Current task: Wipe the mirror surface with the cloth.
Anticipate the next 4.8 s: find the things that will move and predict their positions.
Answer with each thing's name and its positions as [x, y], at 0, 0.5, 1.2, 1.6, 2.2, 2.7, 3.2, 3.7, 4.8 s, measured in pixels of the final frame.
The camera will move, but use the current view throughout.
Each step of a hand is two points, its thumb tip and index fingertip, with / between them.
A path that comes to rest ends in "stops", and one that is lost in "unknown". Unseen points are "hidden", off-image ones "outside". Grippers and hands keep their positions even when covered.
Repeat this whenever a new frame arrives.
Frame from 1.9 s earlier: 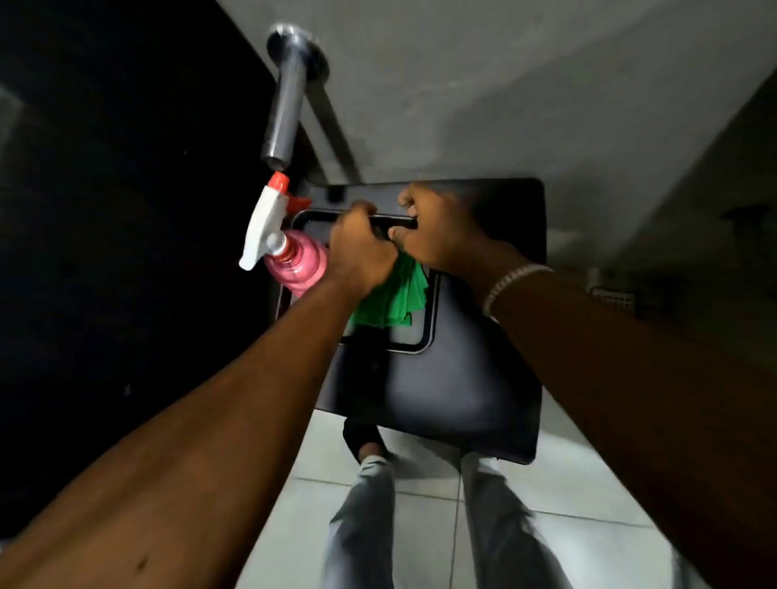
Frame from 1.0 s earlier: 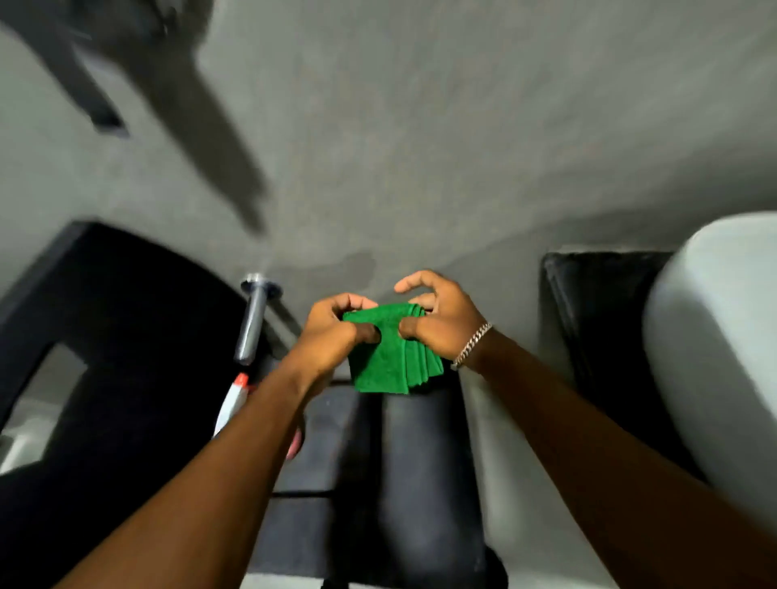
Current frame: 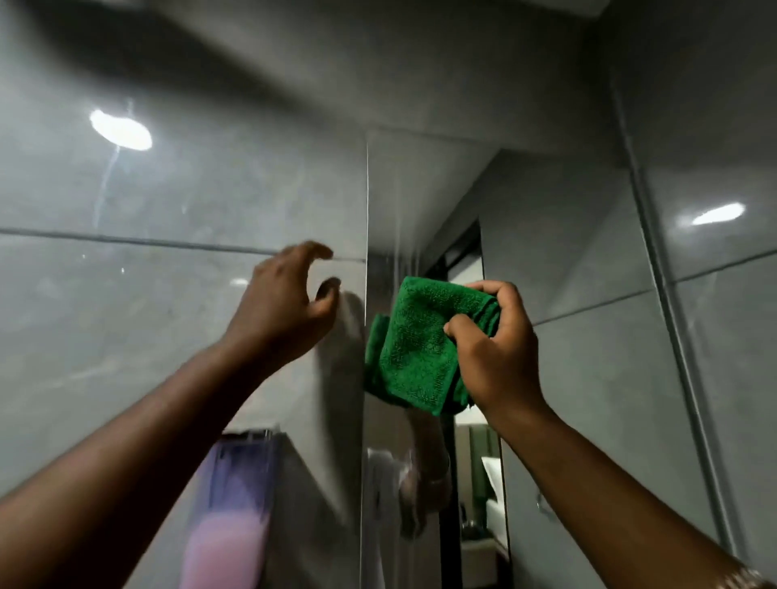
folded green cloth: [435, 344] [390, 212] [390, 164] [390, 148] [383, 156] [377, 166] [380, 240] [386, 252] [396, 391]
left hand: [335, 276]/[331, 243] [338, 200]/[313, 141] [350, 174]/[326, 120] [355, 176]/[332, 124] [356, 185]/[339, 132] [353, 209]/[339, 156] [344, 246]/[322, 188] [341, 277]/[308, 216] [355, 367]/[326, 296]
right hand: [453, 307]/[465, 283] [405, 192]/[403, 169] [388, 150]/[406, 117] [384, 135]/[398, 104] [375, 145]/[384, 108] [365, 167]/[376, 124] [372, 236]/[374, 185] [375, 253]/[400, 211] [376, 410]/[406, 354]

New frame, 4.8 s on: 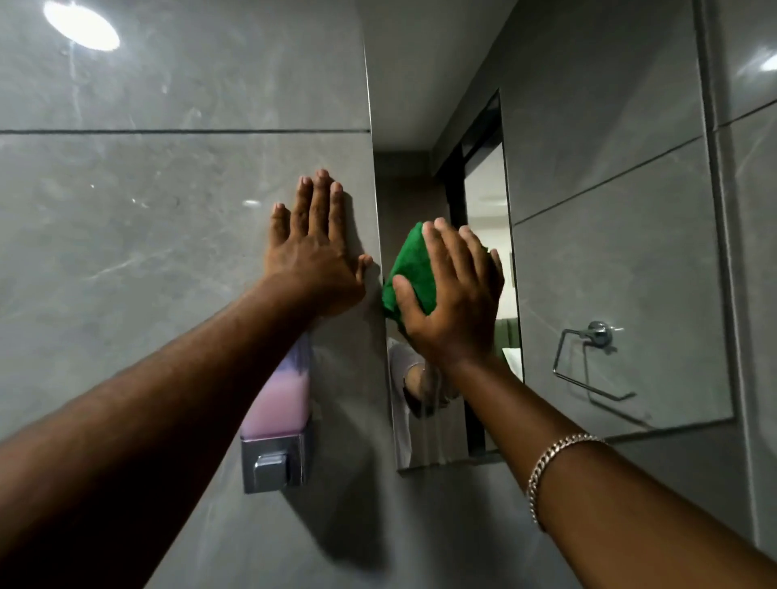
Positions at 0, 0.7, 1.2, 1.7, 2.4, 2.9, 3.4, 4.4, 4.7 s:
folded green cloth: [414, 272] [426, 413] [501, 411] [670, 392] [705, 370] [694, 242] [672, 58] outside [396, 21]
left hand: [372, 253]/[333, 182] [397, 289]/[359, 229] [487, 355]/[470, 285] [582, 338]/[565, 272] unknown
right hand: [396, 291]/[422, 235] [408, 429]/[443, 373] [490, 414]/[545, 380] [661, 377]/[721, 383] [709, 352]/[763, 357] [699, 227]/[735, 226] [669, 32]/[702, 38] outside [383, 28]/outside

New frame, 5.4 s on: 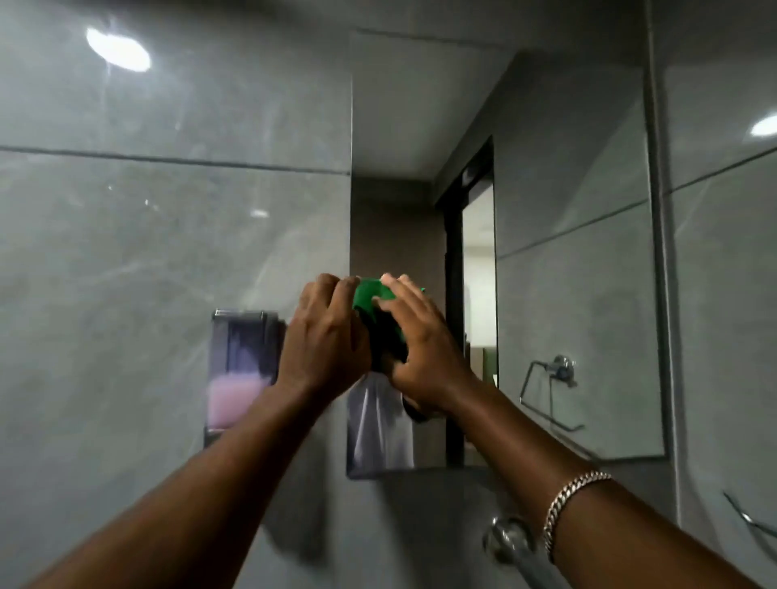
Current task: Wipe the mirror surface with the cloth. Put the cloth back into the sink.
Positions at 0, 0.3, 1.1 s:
folded green cloth: [374, 310] [375, 417] outside
left hand: [361, 331]/[354, 301] [356, 445]/[342, 427] outside
right hand: [378, 357]/[378, 304] [369, 454]/[392, 407] outside

